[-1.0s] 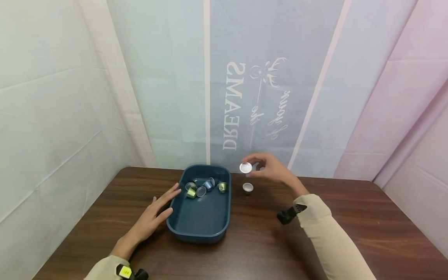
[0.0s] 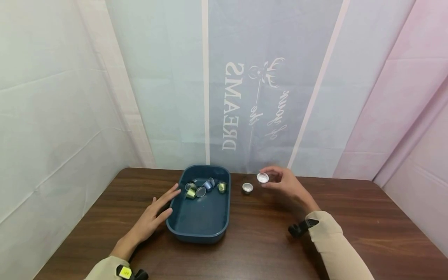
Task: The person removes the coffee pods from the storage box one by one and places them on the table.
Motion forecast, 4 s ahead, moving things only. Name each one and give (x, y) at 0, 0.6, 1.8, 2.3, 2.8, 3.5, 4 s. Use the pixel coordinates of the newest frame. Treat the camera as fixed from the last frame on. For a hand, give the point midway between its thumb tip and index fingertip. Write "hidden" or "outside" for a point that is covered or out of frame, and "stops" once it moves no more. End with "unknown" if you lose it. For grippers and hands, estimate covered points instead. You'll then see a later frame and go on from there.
green coffee pod with silver lid: (262, 178) (263, 185) (260, 189) stops
right hand: (265, 181) (266, 188) (262, 191) (261, 191) (261, 192) (268, 185) (258, 181)

